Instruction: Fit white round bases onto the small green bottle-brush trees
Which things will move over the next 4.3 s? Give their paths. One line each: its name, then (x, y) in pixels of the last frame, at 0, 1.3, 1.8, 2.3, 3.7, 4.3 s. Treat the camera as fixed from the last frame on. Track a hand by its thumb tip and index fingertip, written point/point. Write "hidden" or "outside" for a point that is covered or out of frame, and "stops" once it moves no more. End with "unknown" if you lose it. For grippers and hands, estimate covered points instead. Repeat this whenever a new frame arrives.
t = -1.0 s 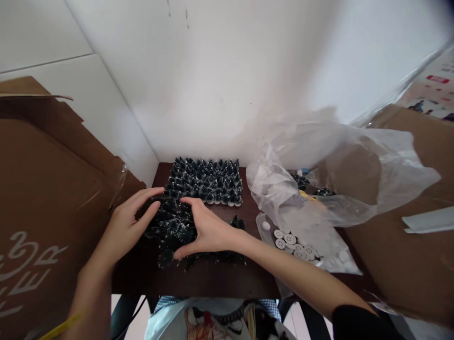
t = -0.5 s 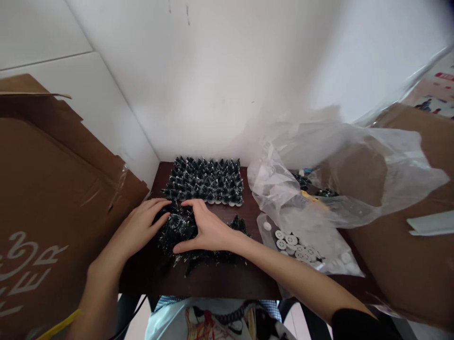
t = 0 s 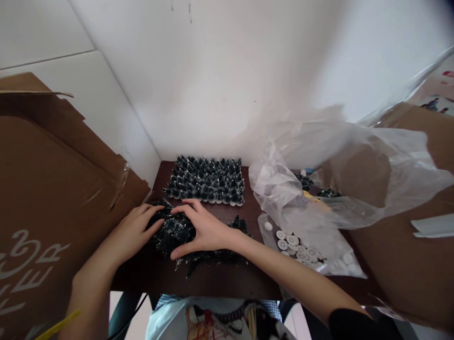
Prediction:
handful of small green trees: (312, 185) (312, 185) (312, 185) (312, 185) (289, 187) (298, 183)
large translucent plastic bag: (340, 176) (340, 176) (340, 176) (340, 176) (315, 197) (316, 199)
left hand: (164, 218)/(165, 208) (188, 224)/(194, 210) (209, 236)/(224, 218) (286, 213)/(251, 176) (271, 217)/(249, 199) (271, 217)/(251, 198)
right hand: (169, 265)/(170, 211) (204, 195)/(193, 201) (293, 177)/(282, 177) (305, 175)/(297, 171) (289, 196)/(286, 176) (298, 190)/(292, 180)

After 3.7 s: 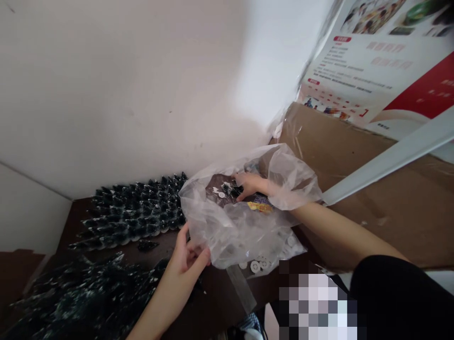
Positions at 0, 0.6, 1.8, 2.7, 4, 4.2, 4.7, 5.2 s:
handful of small green trees: (236, 191) (242, 185) hidden (231, 192) (249, 184) (255, 179) (261, 176) (260, 177)
large translucent plastic bag: (245, 206) (245, 207) (250, 208) (252, 210) (254, 211) (256, 210) stops
left hand: (210, 240)/(194, 221) (210, 241)/(195, 219) (219, 247)/(203, 220) (213, 249)/(197, 224) stops
right hand: (240, 199)/(234, 179) (245, 191)/(239, 182) unknown

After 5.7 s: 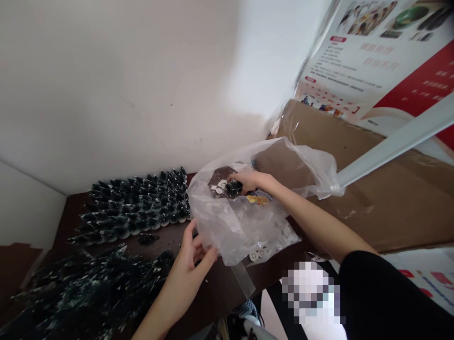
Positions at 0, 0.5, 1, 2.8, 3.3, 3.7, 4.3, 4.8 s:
handful of small green trees: (235, 187) (233, 190) (237, 185) (255, 168) (253, 168) (250, 168) (287, 188) (299, 243)
large translucent plastic bag: (253, 200) (249, 200) (248, 200) (249, 200) (251, 199) (251, 194) (249, 191) (250, 195)
left hand: (214, 241)/(198, 218) (214, 240)/(199, 218) (218, 241)/(200, 218) (221, 240)/(204, 218) (226, 242)/(206, 217) (229, 234)/(207, 209) (228, 221)/(211, 203) (221, 237)/(198, 211)
right hand: (244, 194)/(229, 181) (238, 193)/(227, 188) (240, 191)/(232, 187) (255, 172)/(248, 166) (248, 174)/(240, 166) (243, 172)/(241, 162) (282, 181)/(265, 173) (310, 259)/(275, 215)

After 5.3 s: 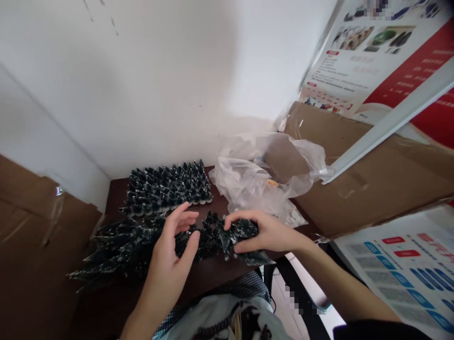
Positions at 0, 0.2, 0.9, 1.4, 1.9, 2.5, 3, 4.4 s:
handful of small green trees: (240, 236) (228, 231) (220, 221) (225, 228) (237, 218) stops
large translucent plastic bag: (264, 172) (264, 172) (264, 172) (264, 172) (264, 172) (259, 171) (256, 157) (246, 138)
left hand: (195, 229)/(188, 205) (191, 231)/(186, 207) (215, 223)/(202, 197) (220, 198)/(204, 176) (225, 186)/(206, 170) (229, 186)/(212, 169) (232, 196)/(215, 178) (247, 204)/(231, 181)
right hand: (236, 252)/(227, 231) (221, 236)/(218, 219) (215, 233)/(216, 204) (224, 234)/(219, 220) (307, 209)/(307, 202) (290, 169)/(290, 171) (300, 139)/(300, 144) (287, 101)/(288, 102)

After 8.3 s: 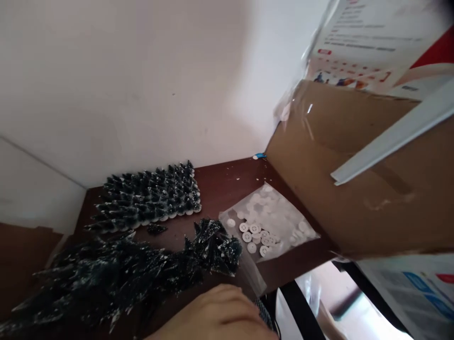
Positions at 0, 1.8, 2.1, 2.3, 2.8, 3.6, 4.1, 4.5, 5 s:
clear bag of white round bases: (266, 225) (266, 225) (266, 225) (266, 225) (266, 225) (264, 221) (292, 222) (282, 222) (287, 220)
handful of white round bases: (253, 235) (253, 235) (253, 235) (253, 235) (253, 235) (248, 230) (251, 216) (253, 204) hidden

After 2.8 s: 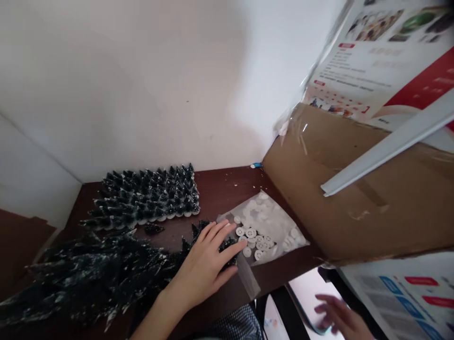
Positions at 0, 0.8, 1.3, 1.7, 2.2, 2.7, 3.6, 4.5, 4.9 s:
clear bag of white round bases: (262, 230) (258, 227) (286, 227) (276, 227) (280, 224) stops
handful of white round bases: (251, 238) (244, 232) (248, 218) (251, 208) hidden hidden (224, 205) stops
left hand: (229, 259)/(246, 244) (218, 252)/(229, 244) (214, 249)/(224, 242) (220, 243)/(230, 235) (226, 253)/(243, 244) (243, 248)/(248, 243) (245, 259)/(248, 256) stops
right hand: (318, 292)/(312, 292) (281, 220)/(279, 224) (307, 214)/(306, 220) (288, 224)/(288, 219) (247, 213)/(237, 208) (239, 216)/(246, 205) (233, 201)/(236, 196) (240, 201)/(238, 198) (230, 217)/(239, 208)

